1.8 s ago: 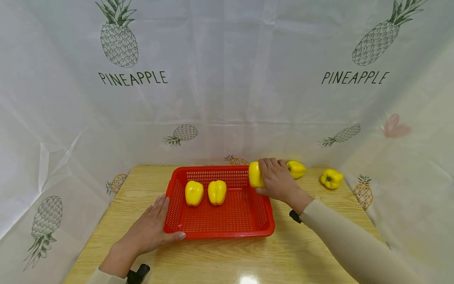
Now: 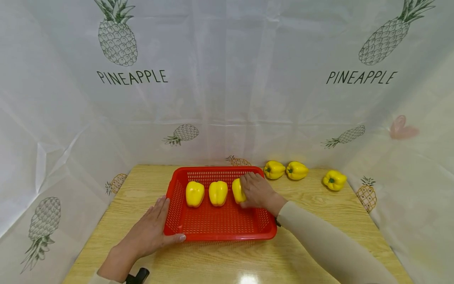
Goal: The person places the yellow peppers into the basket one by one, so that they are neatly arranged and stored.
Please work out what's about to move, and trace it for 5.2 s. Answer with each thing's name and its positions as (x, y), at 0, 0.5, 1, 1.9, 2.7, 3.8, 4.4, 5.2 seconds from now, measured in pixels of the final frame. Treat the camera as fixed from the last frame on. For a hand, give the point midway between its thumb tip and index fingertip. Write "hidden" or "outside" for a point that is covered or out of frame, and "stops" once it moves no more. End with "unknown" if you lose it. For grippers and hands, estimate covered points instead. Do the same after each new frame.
yellow bell pepper: (275, 170) (275, 170) (275, 170) (275, 170) (275, 170) (273, 170) (272, 171) (277, 182)
right hand: (242, 194) (242, 195) (243, 196) (241, 196) (260, 179) (279, 172) (276, 171) (279, 183)

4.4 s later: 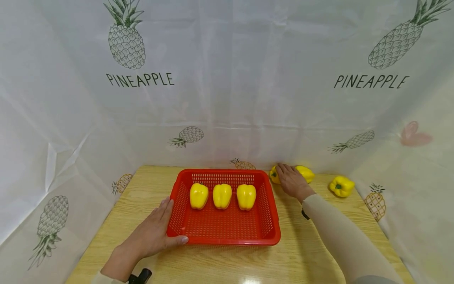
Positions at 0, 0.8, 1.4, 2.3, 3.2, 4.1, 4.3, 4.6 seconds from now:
yellow bell pepper: (277, 175) (281, 186) (283, 195) (283, 195) (285, 192) (280, 178) (270, 176) (238, 180)
right hand: (281, 175) (283, 187) (288, 198) (286, 198) (289, 196) (285, 182) (274, 179) (242, 182)

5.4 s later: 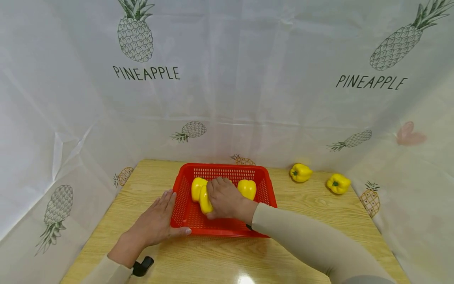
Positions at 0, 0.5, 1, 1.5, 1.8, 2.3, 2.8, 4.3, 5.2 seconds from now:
yellow bell pepper: (206, 200) (201, 203) (198, 211) (195, 212) (195, 212) (194, 214) (196, 215) stops
right hand: (209, 204) (203, 208) (198, 214) (196, 216) (197, 214) (197, 217) (198, 218) (213, 197) (278, 166)

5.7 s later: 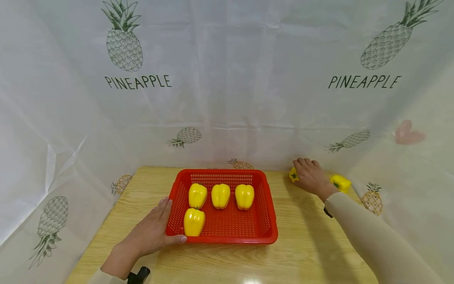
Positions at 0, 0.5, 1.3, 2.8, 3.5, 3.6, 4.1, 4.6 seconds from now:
yellow bell pepper: (297, 174) (296, 175) (299, 179) (301, 193) stops
right hand: (297, 174) (301, 174) (306, 179) (307, 197) stops

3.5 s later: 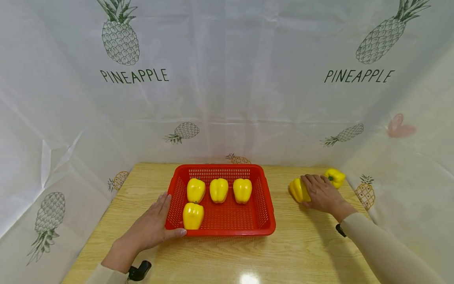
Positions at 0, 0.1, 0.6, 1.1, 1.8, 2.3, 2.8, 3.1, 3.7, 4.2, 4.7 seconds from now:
yellow bell pepper: (299, 190) (299, 190) (299, 190) (299, 190) (300, 186) (297, 181) (293, 179) (290, 176) (268, 172) (237, 184) (223, 197)
right hand: (306, 193) (306, 193) (305, 193) (305, 194) (304, 189) (301, 185) (298, 183) (295, 179) (271, 176) (239, 188) (224, 200)

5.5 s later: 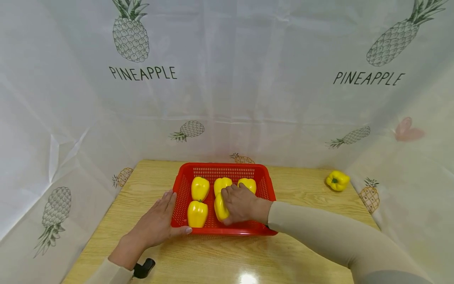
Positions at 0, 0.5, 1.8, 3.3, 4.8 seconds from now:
right hand: (224, 211) (222, 216) (218, 216) (270, 173) (339, 178)

